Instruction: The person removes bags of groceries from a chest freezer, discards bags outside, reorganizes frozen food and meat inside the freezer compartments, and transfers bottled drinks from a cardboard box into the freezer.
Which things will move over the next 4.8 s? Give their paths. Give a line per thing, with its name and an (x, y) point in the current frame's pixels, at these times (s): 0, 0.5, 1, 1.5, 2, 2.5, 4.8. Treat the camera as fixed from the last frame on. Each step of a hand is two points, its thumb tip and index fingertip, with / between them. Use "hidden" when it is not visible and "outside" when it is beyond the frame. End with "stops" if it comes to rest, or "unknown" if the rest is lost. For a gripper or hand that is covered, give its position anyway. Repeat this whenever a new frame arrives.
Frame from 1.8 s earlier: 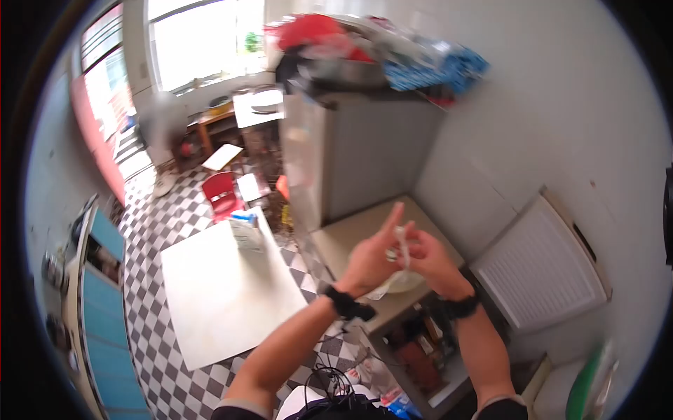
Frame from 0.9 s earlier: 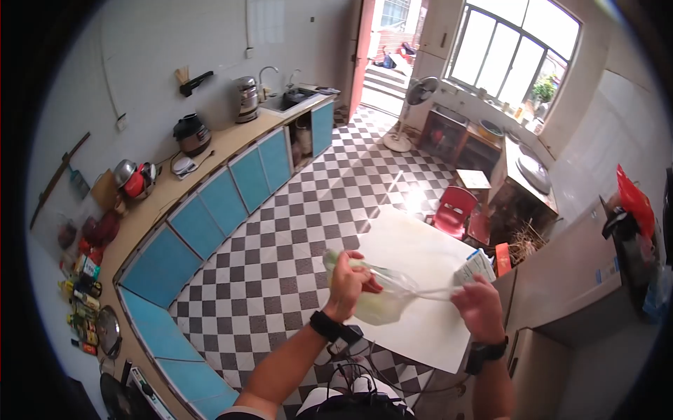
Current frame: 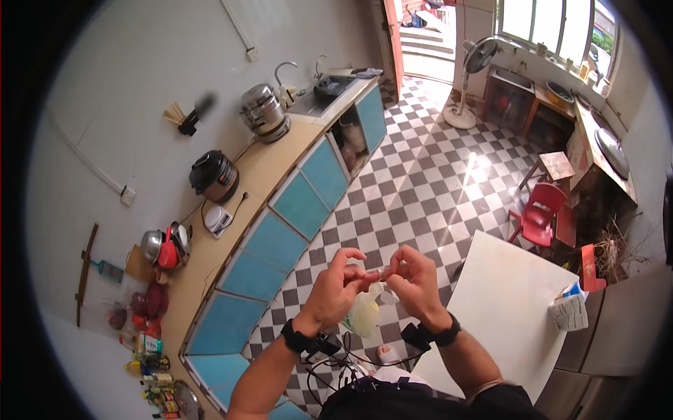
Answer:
translucent plastic bag with green print: (364, 311) (363, 142) (412, 86) (427, 69) (426, 48) (433, 39) hidden
left hand: (367, 278)/(361, 259) (356, 106)/(358, 103) (410, 78)/(411, 77) (387, 55)/(388, 56) (400, 42)/(401, 44) (394, 59)/(394, 61) (412, 51)/(412, 54)
right hand: (392, 273)/(397, 270) (381, 149)/(379, 146) (417, 72)/(416, 74) (432, 63)/(434, 67) (430, 42)/(431, 45) (435, 35)/(435, 37) (420, 48)/(419, 50)

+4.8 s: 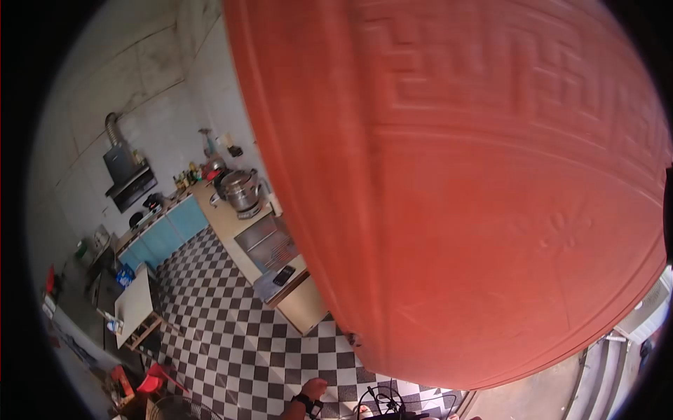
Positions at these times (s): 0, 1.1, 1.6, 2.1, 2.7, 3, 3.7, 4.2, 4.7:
left hand: (323, 384)/(323, 384) (221, 384)/(220, 384) (180, 329)/(183, 331) (161, 285)/(164, 286) (155, 279)/(156, 281) (140, 257)/(141, 258) (142, 274)/(143, 274) (108, 275)/(109, 276) (94, 279)/(95, 280)
right hand: outside (236, 301)/(239, 303) (224, 263)/(227, 266) (197, 242)/(199, 243) (126, 197)/(126, 195) (125, 196)/(123, 195) (134, 235)/(135, 236) (128, 248)/(129, 248) (110, 263)/(111, 264)

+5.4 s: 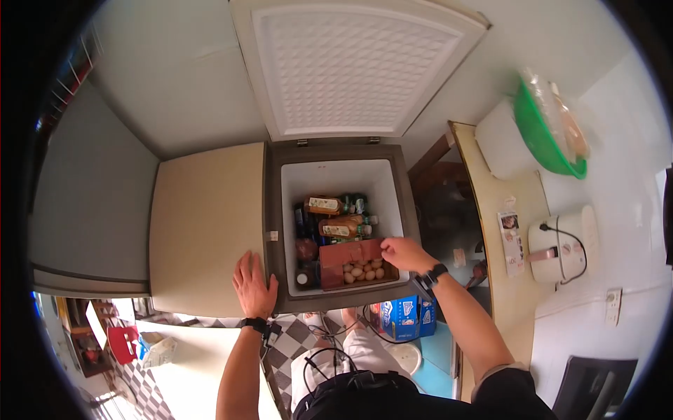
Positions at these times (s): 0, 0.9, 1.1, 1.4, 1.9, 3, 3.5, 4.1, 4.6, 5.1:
amber tea bottle: (341, 228) (333, 226) (330, 225) (321, 229) (337, 250) (372, 248) (372, 242) (372, 230) (373, 220) (380, 221)
right hand: (382, 254)/(383, 246) (342, 236)/(346, 218) (337, 232)/(340, 216) (334, 242)/(335, 224) (343, 249)/(332, 252) (370, 248)/(372, 251) (371, 240)/(366, 244) (372, 229)/(364, 234) (374, 225)/(364, 228) (383, 230)/(370, 233)

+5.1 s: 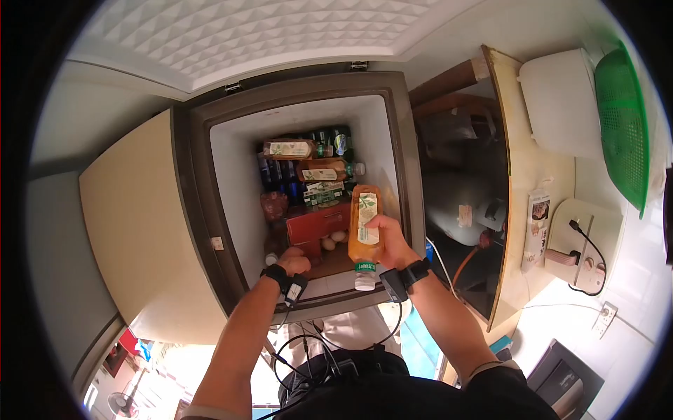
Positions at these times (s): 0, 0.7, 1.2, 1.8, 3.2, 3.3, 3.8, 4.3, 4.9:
amber tea bottle: (365, 231) (346, 218) (347, 201) (351, 209) (317, 259) stops
amber tea bottle: (273, 252) (273, 252) (273, 252) (273, 252) (266, 255) (267, 255) (287, 255) (313, 239) (306, 234)
red cardboard egg box: (326, 241) (323, 240) (324, 235) (326, 235) (302, 242) stops
left hand: (306, 268)/(304, 252) (310, 247)/(314, 247) (296, 237)/(296, 240) (301, 232)/(294, 233) (192, 246)/(199, 273) stops
right hand: (371, 221)/(352, 222) (353, 208)/(344, 211) (359, 189)/(348, 190) (346, 227)/(370, 209) (268, 262)/(272, 254) (269, 264)/(273, 257) (339, 248)/(332, 235) (338, 235)/(323, 220) (324, 188)/(334, 163)

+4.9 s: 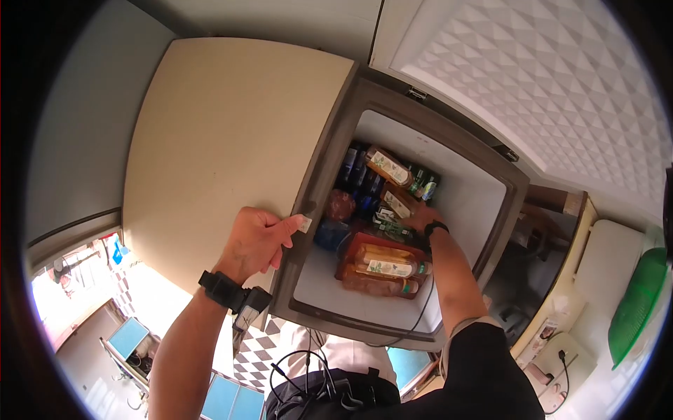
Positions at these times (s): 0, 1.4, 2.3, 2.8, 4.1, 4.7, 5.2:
amber tea bottle: (401, 204) (382, 296) stops
amber tea bottle: (390, 168) (384, 164) (386, 273) stops
beige chest freezer lid: (229, 160) (229, 160) (229, 160) (229, 160) (229, 160) (148, 61) outside
left hand: (300, 218)/(284, 248) (300, 219)/(284, 249) (294, 232)/(280, 239) (282, 265)/(287, 227) (170, 291)/(173, 285) (92, 306)/(94, 293) (159, 252)/(161, 249)
right hand: (402, 223)/(419, 205) (386, 182)/(397, 160) (399, 286)/(409, 263) (370, 206)/(375, 198) (269, 374)/(274, 350) unknown

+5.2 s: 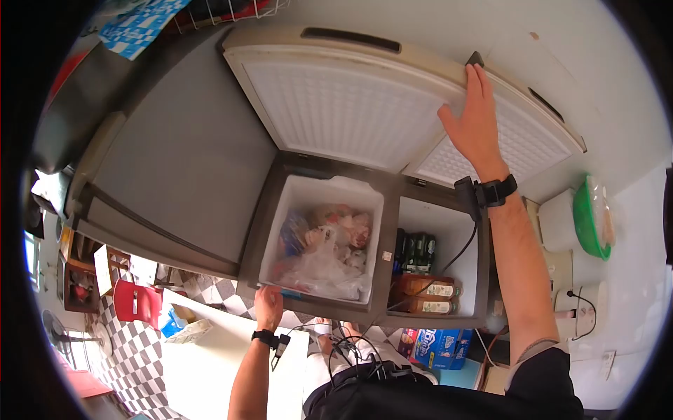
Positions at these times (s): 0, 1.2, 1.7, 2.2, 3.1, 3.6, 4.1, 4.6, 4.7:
bagged red frozen meat: (357, 229) (357, 229) (357, 229) (356, 226) (363, 227) (407, 238) (411, 240) (398, 227) (395, 222)
large crumpled clear plastic bag: (324, 271) (307, 266) (310, 276) (323, 272) stops
left hand: (277, 294)/(278, 291) (282, 276)/(282, 275) (281, 276)/(282, 273) (281, 275)/(282, 274) (283, 277)/(282, 279) stops
right hand: (446, 107)/(469, 69) (317, 283)/(315, 281) (327, 266)/(316, 253) (338, 233)/(342, 214) (375, 221)/(355, 211) (426, 230)/(385, 226) (420, 238)/(389, 233) (402, 228)/(379, 220) (398, 225)/(375, 217)

